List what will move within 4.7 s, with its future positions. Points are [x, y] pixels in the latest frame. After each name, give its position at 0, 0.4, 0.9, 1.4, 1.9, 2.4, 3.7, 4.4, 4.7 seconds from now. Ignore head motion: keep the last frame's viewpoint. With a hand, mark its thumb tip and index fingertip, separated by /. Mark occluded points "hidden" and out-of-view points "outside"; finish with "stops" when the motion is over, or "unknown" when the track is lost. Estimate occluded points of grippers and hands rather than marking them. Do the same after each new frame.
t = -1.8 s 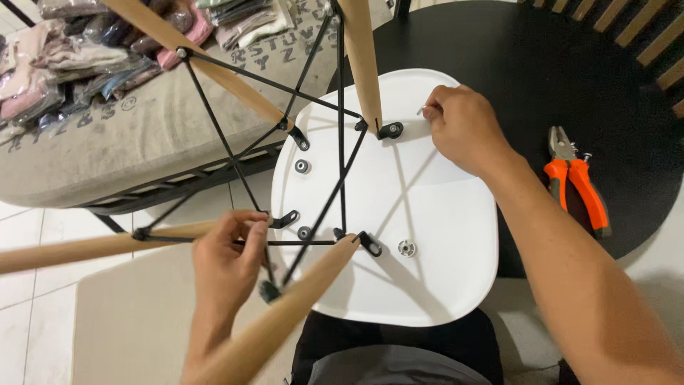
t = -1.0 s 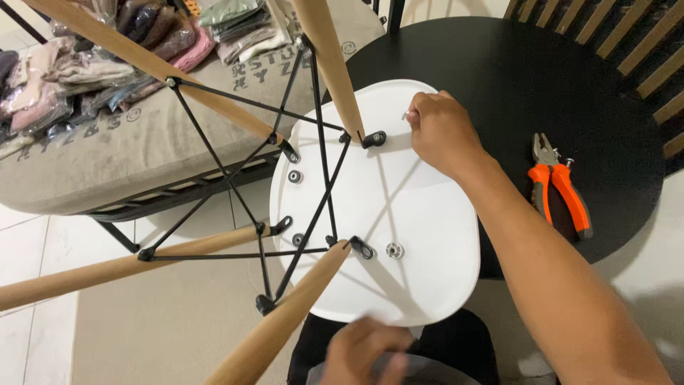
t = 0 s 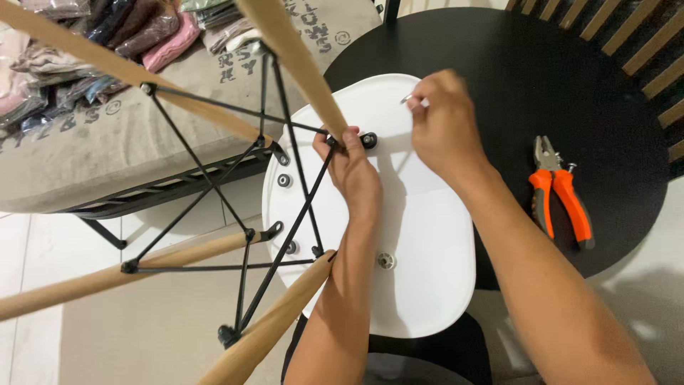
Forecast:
white plastic chair seat: [374, 206] [367, 209] [358, 238] [349, 270] [345, 268] [337, 266] [336, 266] [338, 262] [337, 259]
wooden chair leg frame with black struts: [248, 190] [249, 178] [242, 214] [231, 249] [221, 254] stops
small silver Allen key: [407, 99] [402, 113] [401, 162] [394, 192] [346, 211] [348, 208] [341, 219] [339, 216] [341, 209]
left hand: [346, 134]/[335, 127] [342, 131]/[338, 136] [333, 178]/[332, 176] [327, 207]/[325, 203] [327, 209]/[329, 207] [326, 214]/[334, 206] [329, 217]/[327, 206] [333, 215]/[334, 202] [332, 213]/[333, 202]
right hand: [412, 97]/[414, 99] [404, 110]/[401, 116] [404, 156]/[400, 161] [396, 186]/[393, 187] [354, 213]/[347, 209] [355, 206]/[350, 200] [346, 227]/[344, 219] [350, 225]/[346, 218] [363, 211]/[341, 206]

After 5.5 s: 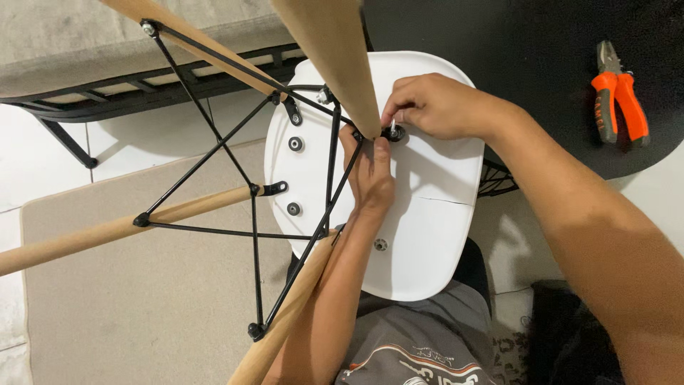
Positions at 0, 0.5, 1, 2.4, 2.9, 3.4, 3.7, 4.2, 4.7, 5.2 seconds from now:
small silver Allen key: [393, 125] [388, 118] [383, 117] [394, 142] [394, 142] [393, 141] [393, 141] [401, 139] [397, 133] [385, 120]
left hand: [379, 135]/[371, 125] [366, 133]/[375, 123] stops
right hand: [393, 119]/[383, 124] [387, 116]/[381, 118] [381, 115]/[365, 110] [402, 156]/[399, 147] [398, 151]/[398, 141] [396, 149]/[398, 143] [396, 147]/[399, 142] [407, 140]/[403, 133] [414, 138]/[400, 133] [382, 122]/[378, 117]

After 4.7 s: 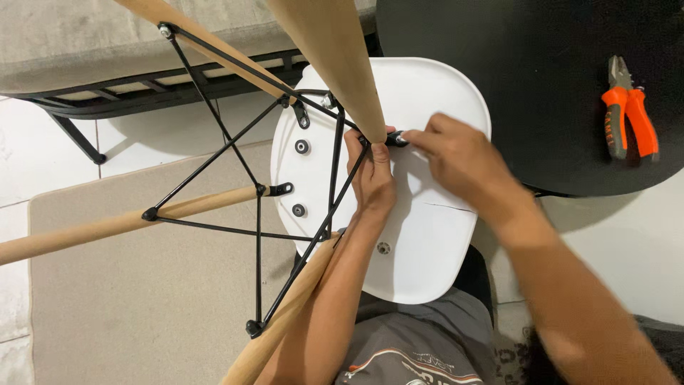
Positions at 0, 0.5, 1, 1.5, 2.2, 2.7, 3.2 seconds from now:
small silver Allen key: [403, 138] [391, 124] [391, 127] [409, 140] [396, 150] stops
left hand: [376, 137]/[385, 130] [374, 140]/[378, 131] [377, 140]/[376, 132] [378, 142]/[383, 133] [371, 147]/[383, 133] [381, 149]/[379, 132] [383, 151]/[381, 133]
right hand: [420, 143]/[406, 138] [388, 126]/[384, 121] [389, 122]/[379, 109] [422, 136]/[425, 137] [400, 163]/[401, 151] [405, 160]/[407, 153] [400, 156]/[402, 155]

